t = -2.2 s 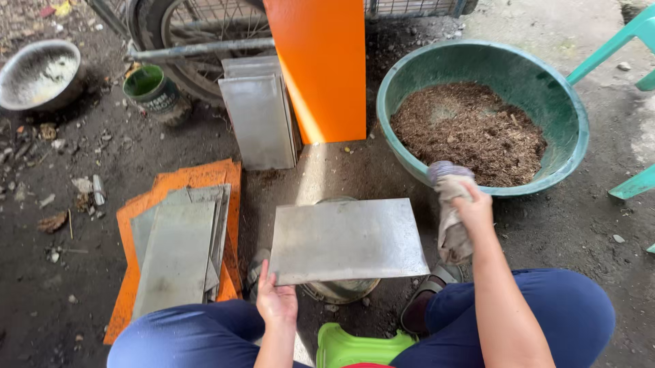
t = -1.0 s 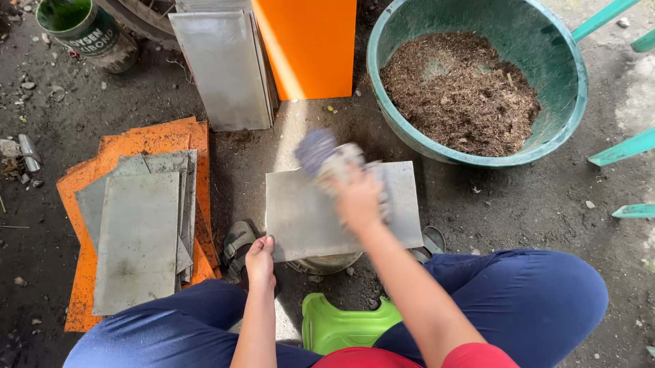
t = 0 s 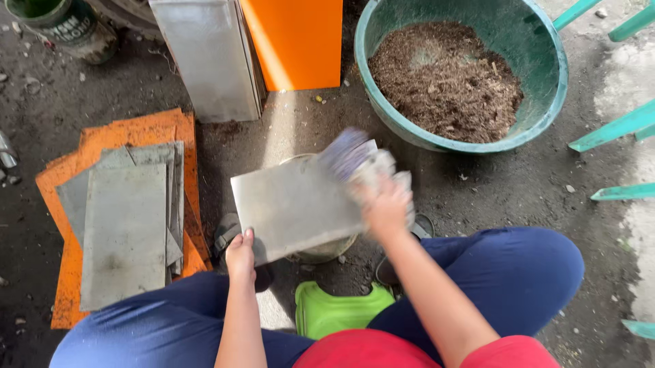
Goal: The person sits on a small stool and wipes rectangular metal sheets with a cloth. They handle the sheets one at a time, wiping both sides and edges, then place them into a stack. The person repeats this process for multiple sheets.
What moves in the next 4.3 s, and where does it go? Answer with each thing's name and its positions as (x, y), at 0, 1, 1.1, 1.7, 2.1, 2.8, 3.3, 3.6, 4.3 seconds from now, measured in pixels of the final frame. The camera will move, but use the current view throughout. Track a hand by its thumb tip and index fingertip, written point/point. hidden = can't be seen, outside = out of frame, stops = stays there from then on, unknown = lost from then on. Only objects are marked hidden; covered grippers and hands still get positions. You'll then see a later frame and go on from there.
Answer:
beige and purple cloth: (366, 172) (317, 155) (385, 133) (438, 156) (431, 153) (265, 201) (367, 133) (360, 127) (404, 138)
rectangular metal sheet: (307, 204) (323, 201) (323, 201) (311, 197) (308, 205) (298, 207) (301, 195) (309, 216) (313, 215)
left hand: (249, 224)/(256, 226) (269, 231)/(267, 226) (268, 231)/(266, 226) (306, 238)/(305, 226) (324, 130)/(310, 108) (229, 229)/(230, 231) (248, 222)/(244, 230) (250, 219)/(249, 227) (245, 224)/(244, 233)
right hand: (368, 202)/(360, 183) (327, 183)/(316, 164) (381, 162)/(381, 130) (440, 150)/(441, 125) (434, 150)/(434, 123) (272, 223)/(256, 210) (360, 151)/(360, 138) (350, 151)/(339, 134) (393, 133)/(396, 117)

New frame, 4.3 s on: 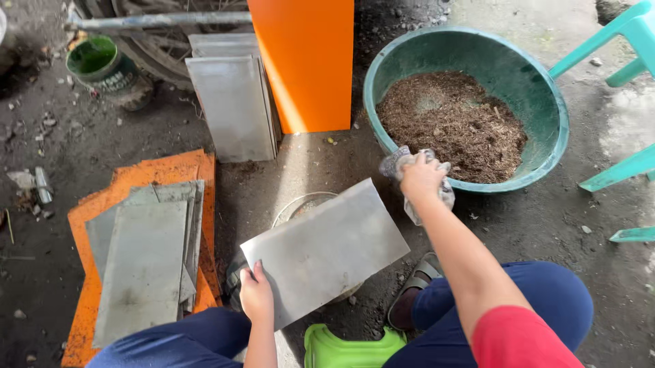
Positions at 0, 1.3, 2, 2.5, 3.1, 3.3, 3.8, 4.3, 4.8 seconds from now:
beige and purple cloth: (412, 179) (401, 156) (430, 169) (387, 256) (422, 193) (409, 204) (369, 173) (314, 173) (400, 188)
rectangular metal sheet: (324, 252) (309, 211) (306, 216) (301, 223) (331, 163) (333, 170) (309, 210) (274, 232) (254, 237)
left hand: (258, 261)/(256, 270) (243, 222)/(240, 220) (234, 239)/(228, 239) (222, 244)/(215, 238) (265, 229)/(261, 219) (283, 227)/(278, 219) (293, 253)/(253, 211) (222, 223)/(213, 225) (161, 229)/(167, 227)
right hand: (401, 174)/(404, 159) (404, 174)/(400, 134) (430, 150)/(429, 130) (377, 229)/(369, 216) (400, 170)/(395, 150) (384, 183)/(384, 162) (362, 204)/(367, 184) (318, 208)/(325, 193) (407, 169)/(407, 167)

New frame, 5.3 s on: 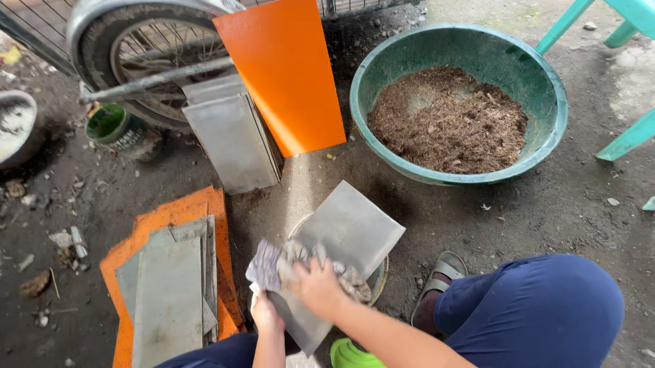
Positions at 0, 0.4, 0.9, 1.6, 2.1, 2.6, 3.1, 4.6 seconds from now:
beige and purple cloth: (302, 270) (413, 206) (348, 225) (350, 271) (354, 273) (357, 244) (355, 232) (421, 185)
rectangular metal sheet: (330, 261) (330, 260) (192, 157) (232, 179) (237, 154) (240, 145) stops
rectangular metal sheet: (169, 302) (169, 302) (169, 302) (169, 302) (169, 302) (169, 302) (96, 328) (300, 258)
left hand: (256, 275)/(265, 266) (256, 270)/(264, 266) (161, 162)/(148, 157) (227, 155)/(235, 151) (224, 149)/(231, 125) (141, 315)/(119, 312) (180, 353)/outside (259, 278)/(267, 279)
right hand: (304, 287)/(291, 277) (402, 206)/(405, 198) (347, 256)/(332, 242) (336, 302)/(329, 292) (343, 305)/(333, 294) (346, 274)/(333, 262) (346, 261)/(331, 249) (413, 193)/(412, 168)

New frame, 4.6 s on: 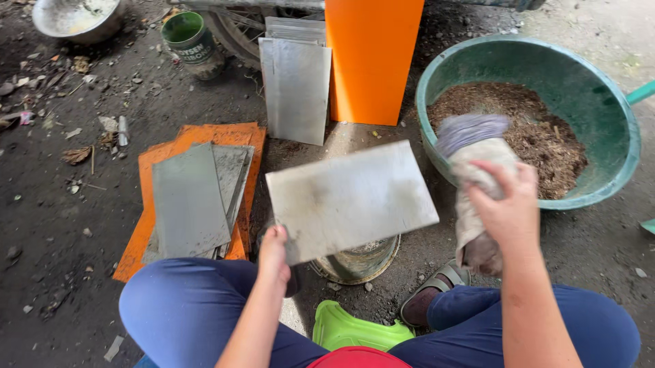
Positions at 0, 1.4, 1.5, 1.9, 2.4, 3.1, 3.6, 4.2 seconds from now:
beige and purple cloth: (479, 184) (319, 224) (319, 214) (452, 188) (326, 228) (324, 232) (478, 219) (477, 212)
rectangular metal sheet: (352, 202) (374, 221) (370, 222) (359, 224) (374, 218) (368, 216) (365, 221) (358, 221)
left hand: (281, 221)/(288, 225) (306, 244)/(303, 236) (304, 243)/(301, 236) (303, 233)/(302, 230) (307, 237)/(305, 231) (308, 235)/(306, 230) (307, 230)/(290, 228) (407, 228)/(411, 220)
right hand: (467, 189)/(477, 164) (310, 243)/(298, 225) (313, 239)/(305, 222) (439, 184)/(435, 175) (313, 249)/(306, 233) (322, 258)/(313, 242) (472, 207)/(474, 191) (478, 206)/(484, 187)

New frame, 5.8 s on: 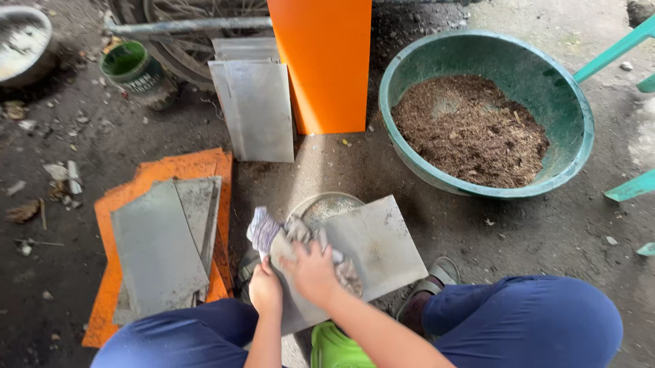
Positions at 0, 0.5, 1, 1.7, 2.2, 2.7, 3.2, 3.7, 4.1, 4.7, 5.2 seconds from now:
beige and purple cloth: (299, 245) (431, 177) (355, 214) (300, 258) (464, 222) (330, 212) (453, 192) (285, 192) (470, 199) (406, 275) (427, 230)
rectangular metal sheet: (348, 260) (340, 260) (340, 255) (350, 248) (337, 254) (342, 248) (331, 253) (363, 229) (325, 229) (335, 232) (321, 235)
left hand: (266, 254)/(270, 265) (268, 246)/(271, 259) (266, 251)/(271, 260) (269, 247)/(267, 256) (262, 242)/(264, 255) (272, 248)/(277, 260) (272, 220)/(273, 224) (266, 230)/(262, 226) (247, 232)/(241, 227) (243, 230)/(240, 227) (253, 231)/(256, 228)
right hand: (299, 264)/(285, 252) (419, 182)/(416, 170) (355, 239)/(345, 223) (310, 280)/(294, 264) (449, 225)/(451, 204) (325, 226)/(328, 219) (447, 175)/(442, 155) (299, 228)/(284, 206) (464, 183)/(457, 169) (391, 237)/(387, 230) (430, 220)/(429, 199)

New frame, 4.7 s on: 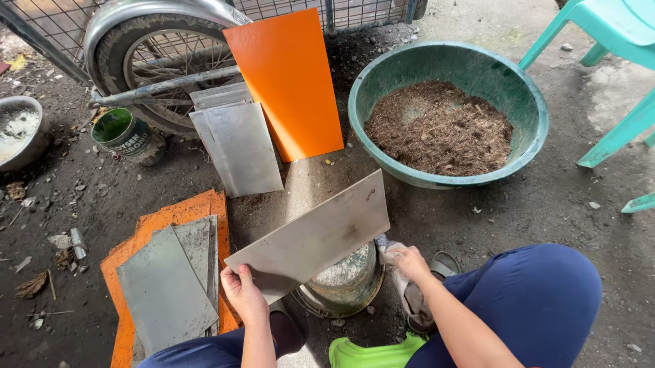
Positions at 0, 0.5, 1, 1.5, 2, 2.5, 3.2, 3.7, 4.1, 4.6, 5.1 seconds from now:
beige and purple cloth: (404, 276) (413, 229) (403, 214) (344, 208) (429, 208) (423, 215) (358, 221) (436, 193) (286, 282) (466, 179) (277, 252)
rectangular metal sheet: (312, 238) (308, 248) (307, 245) (296, 259) (291, 232) (306, 251) (306, 251) (306, 251) (322, 240) (307, 245) (315, 238)
left hand: (240, 261)/(237, 259) (252, 262)/(254, 259) (282, 287)/(287, 286) (276, 294)/(283, 294) (258, 271)/(255, 257) (250, 284)/(267, 267) (323, 214)/(349, 204) (256, 253)/(219, 255) (307, 305)/(303, 297) (287, 287)/(282, 282) (276, 283)/(279, 281)
right hand: (383, 242)/(379, 237) (414, 218)/(409, 199) (406, 226)/(398, 206) (352, 237)/(342, 230) (432, 197)/(432, 176) (426, 204)/(423, 184) (369, 236)/(362, 213) (423, 195)/(421, 176) (297, 305)/(282, 295) (447, 184)/(442, 173) (282, 262)/(271, 257)

